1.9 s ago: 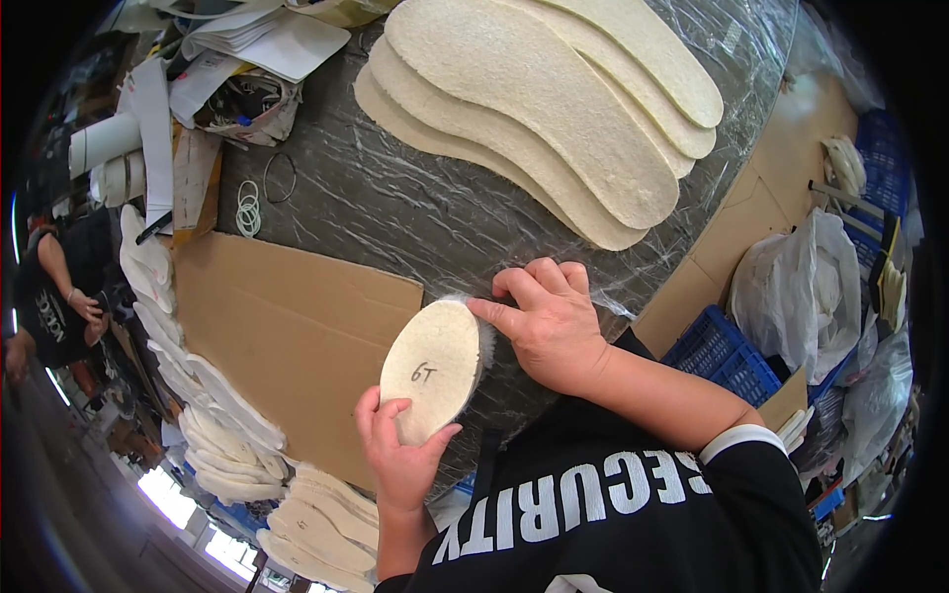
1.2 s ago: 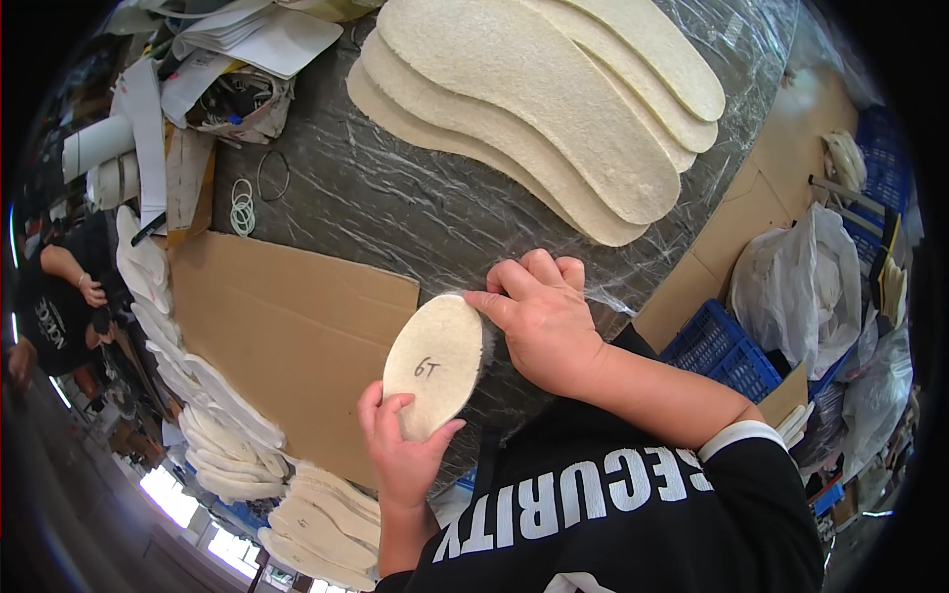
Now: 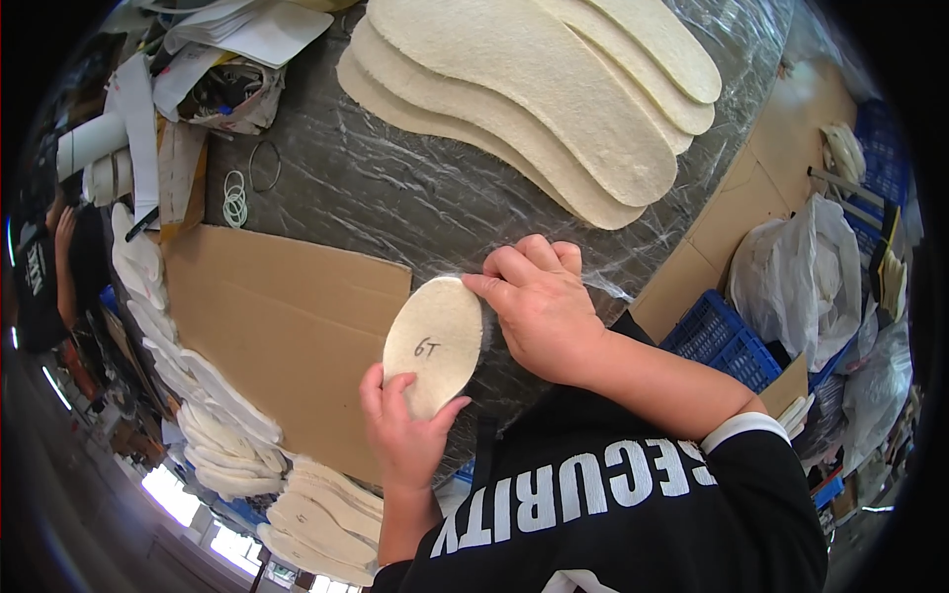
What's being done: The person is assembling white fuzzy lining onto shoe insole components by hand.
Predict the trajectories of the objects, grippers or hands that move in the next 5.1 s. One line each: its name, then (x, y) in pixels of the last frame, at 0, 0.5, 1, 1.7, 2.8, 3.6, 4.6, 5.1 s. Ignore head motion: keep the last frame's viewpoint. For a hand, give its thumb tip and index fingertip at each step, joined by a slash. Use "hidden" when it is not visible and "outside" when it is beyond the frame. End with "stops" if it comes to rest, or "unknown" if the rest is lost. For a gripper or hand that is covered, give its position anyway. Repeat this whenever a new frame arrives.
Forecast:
cream insole marked 6T with white fuzzy lining: (433, 351) (483, 362) (487, 357) (480, 359) (465, 348) (452, 365) (433, 367) (441, 354)
left hand: (463, 402)/(409, 380) (511, 407)/(464, 380) (515, 413)/(458, 365) (490, 417)/(443, 360) (429, 419)/(408, 401) (421, 388)/(435, 378) (400, 394)/(411, 387) (414, 379)/(428, 375)
right hand: (499, 306)/(473, 285) (557, 330)/(550, 286) (569, 320)/(563, 280) (567, 317)/(558, 278) (520, 380)/(444, 295) (482, 384)/(399, 377) (478, 374)/(393, 360) (478, 369)/(394, 356)

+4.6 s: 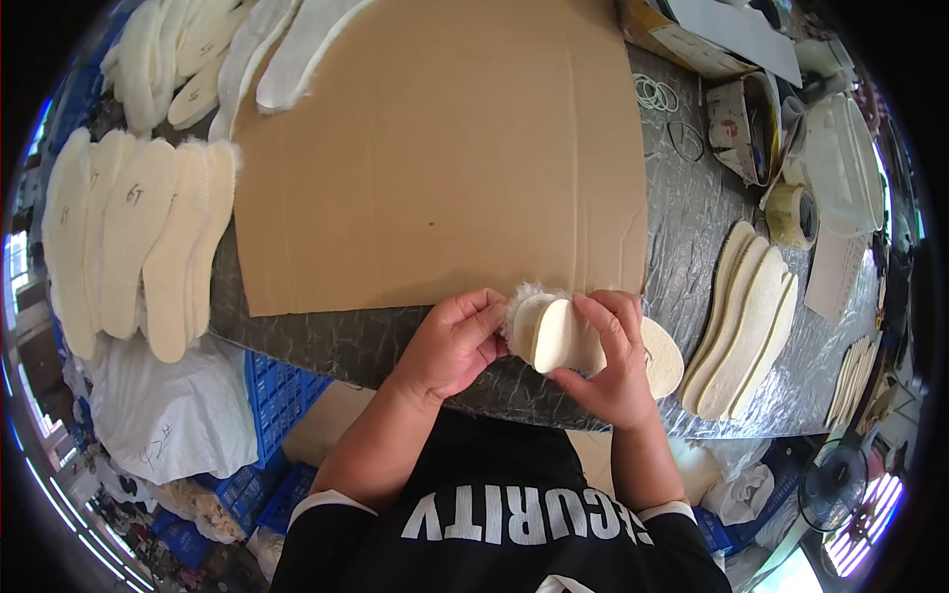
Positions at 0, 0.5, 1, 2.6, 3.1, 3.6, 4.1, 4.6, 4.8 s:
left hand: (493, 301)/(511, 313) (514, 310)/(515, 319) (525, 310)/(525, 319) (537, 316)/(536, 335) (537, 317)/(537, 337) (538, 319)/(535, 341) (537, 326)/(527, 344) (523, 365)/(513, 347) (500, 368)/(488, 350)
right hand: (554, 372)/(575, 300) (561, 371)/(582, 301) (558, 370)/(579, 295) (554, 378)/(570, 301) (555, 378)/(569, 301) (552, 376)/(566, 301) (549, 367)/(561, 302) (536, 378)/(595, 297) (563, 367)/(590, 298)

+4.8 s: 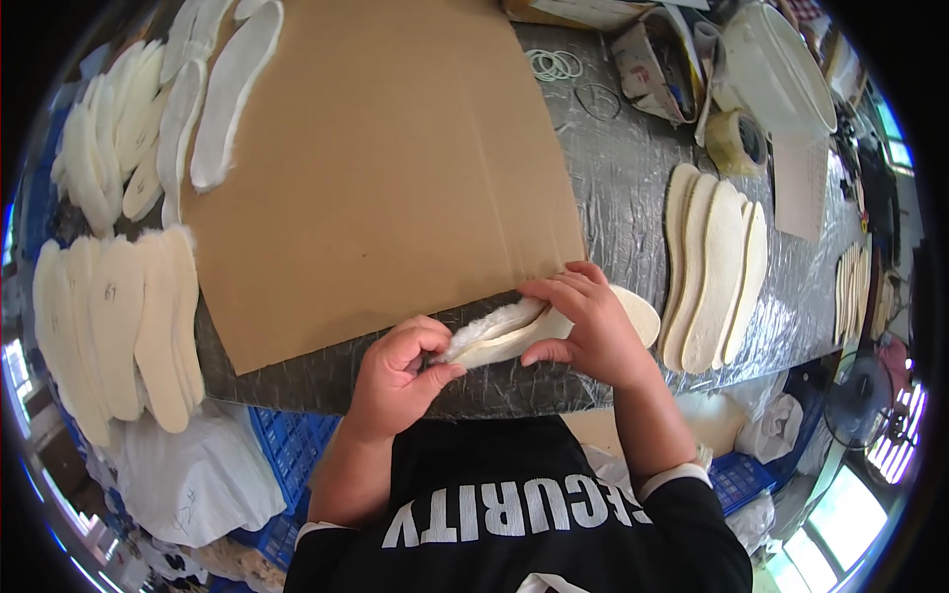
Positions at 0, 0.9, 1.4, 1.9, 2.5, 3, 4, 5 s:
cream insole marked 6T with white fuzzy lining: (534, 328) (543, 337) (539, 337) (532, 335) (509, 349) (532, 370) (508, 379) (503, 368)
left hand: (462, 372)/(443, 359) (444, 351)/(439, 347) (459, 346)/(458, 337) (457, 339)/(448, 328) (441, 309)/(448, 301) (506, 380)/(480, 293) (493, 341)/(483, 310) (474, 324)/(493, 316)
right hand: (521, 357)/(530, 286) (502, 369)/(507, 346) (536, 364)/(546, 326) (539, 358)/(553, 336) (530, 404)/(518, 313) (544, 397)/(492, 321) (557, 311)/(472, 322) (507, 290)/(479, 299)

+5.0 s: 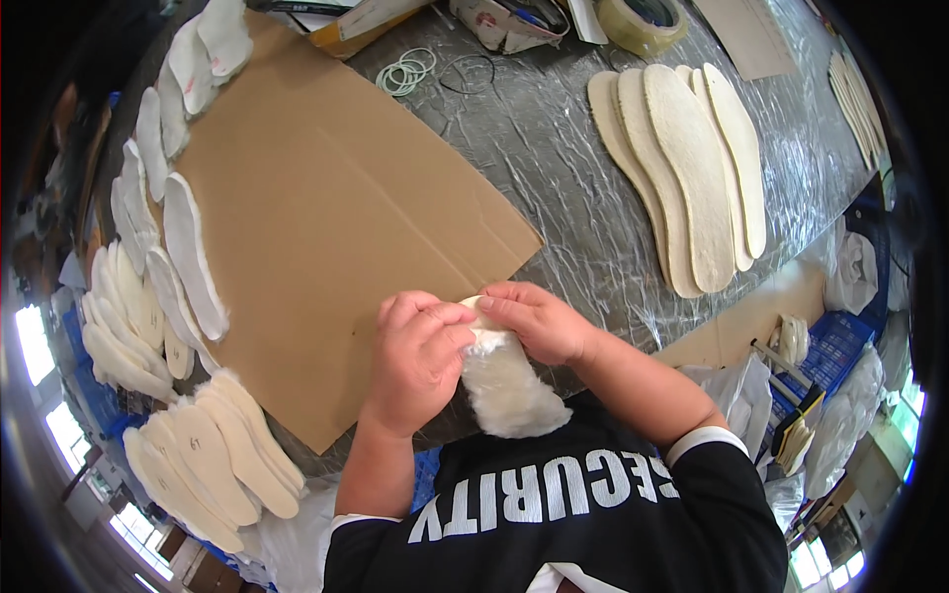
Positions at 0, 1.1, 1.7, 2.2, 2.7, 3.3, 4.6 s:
cream insole marked 6T with white fuzzy lining: (504, 375) (480, 377) (498, 391) (497, 403) stops
left hand: (460, 350)/(466, 341) (429, 312)/(419, 310) (465, 391)/(459, 340) (471, 378)/(456, 366) (478, 384)/(464, 372) (483, 391)/(468, 379) (469, 395)/(462, 381)
right hand: (480, 303)/(463, 320) (492, 325)/(436, 376) (498, 332)/(442, 382) (497, 351)/(449, 395) (492, 433)/(452, 396) (503, 440)/(455, 409) (503, 415)/(493, 408)

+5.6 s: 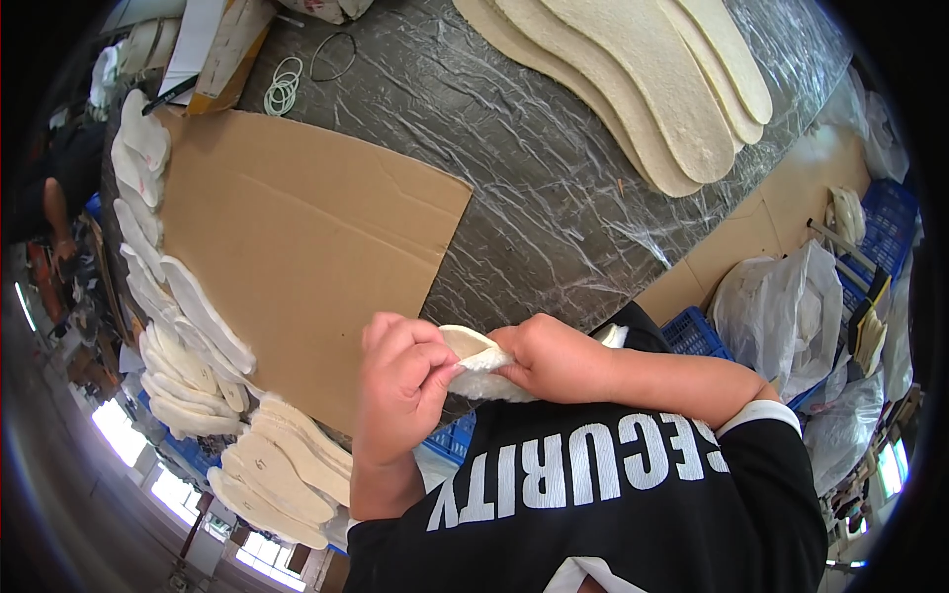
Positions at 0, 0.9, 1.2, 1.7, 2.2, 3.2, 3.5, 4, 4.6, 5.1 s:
cream insole marked 6T with white fuzzy lining: (483, 371) (498, 383) (499, 378) (501, 377) (514, 359) (475, 366) (472, 367) (470, 370) (474, 376) (480, 377)
left hand: (454, 368)/(444, 357) (477, 355)/(469, 352) (474, 371)/(449, 347) (472, 369)/(462, 361) (478, 367)/(477, 368) (456, 332)/(444, 333) (446, 330)/(436, 337) (439, 332)/(432, 336) (464, 389)/(433, 350) (453, 366)/(443, 362)
right hand: (496, 376)/(485, 362) (489, 381)/(485, 365) (500, 373)/(501, 364) (499, 379)/(499, 363) (473, 309)/(479, 307) (476, 376)/(458, 325) (462, 371)/(453, 329) (461, 368)/(454, 352) (488, 365)/(468, 355) (488, 370)/(467, 353)

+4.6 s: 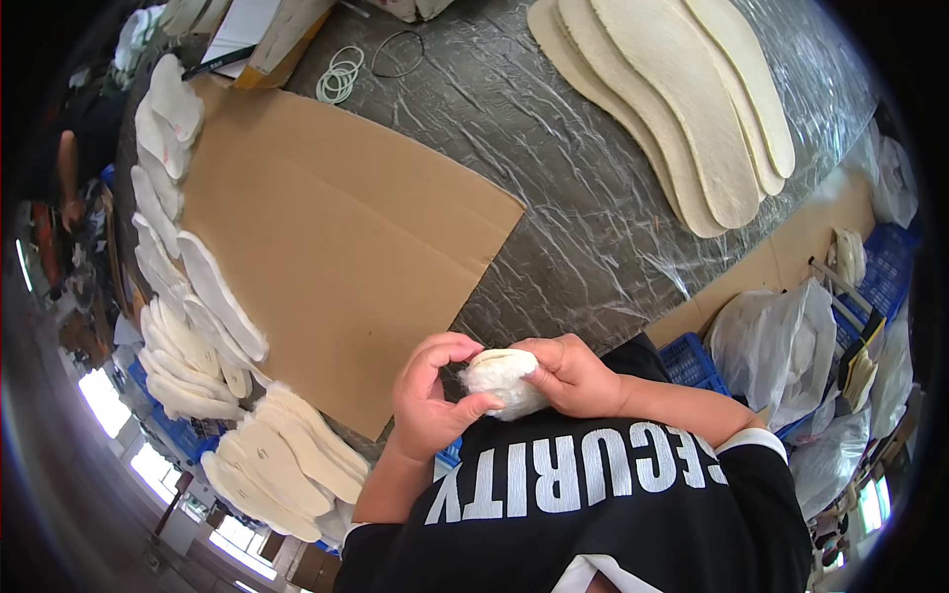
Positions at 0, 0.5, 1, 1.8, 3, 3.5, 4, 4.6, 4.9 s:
cream insole marked 6T with white fuzzy lining: (504, 384) (510, 385) (517, 386) (530, 398) (538, 398) (543, 403) (570, 396) (622, 401) (571, 403)
left hand: (495, 396)/(469, 357) (486, 373)/(479, 369) (497, 367)/(488, 368) (516, 404)/(495, 390) (515, 381)/(508, 388) (521, 388)/(516, 390) (565, 410)/(553, 387) (623, 425)/(610, 387) (555, 412)/(563, 390)
right hand: (516, 375)/(497, 364) (515, 379)/(496, 361) (521, 384)/(502, 369) (544, 388)/(533, 379) (547, 385)/(531, 373) (546, 402)/(539, 390) (579, 399)/(569, 381) (650, 378)/(644, 372) (668, 383)/(650, 343)

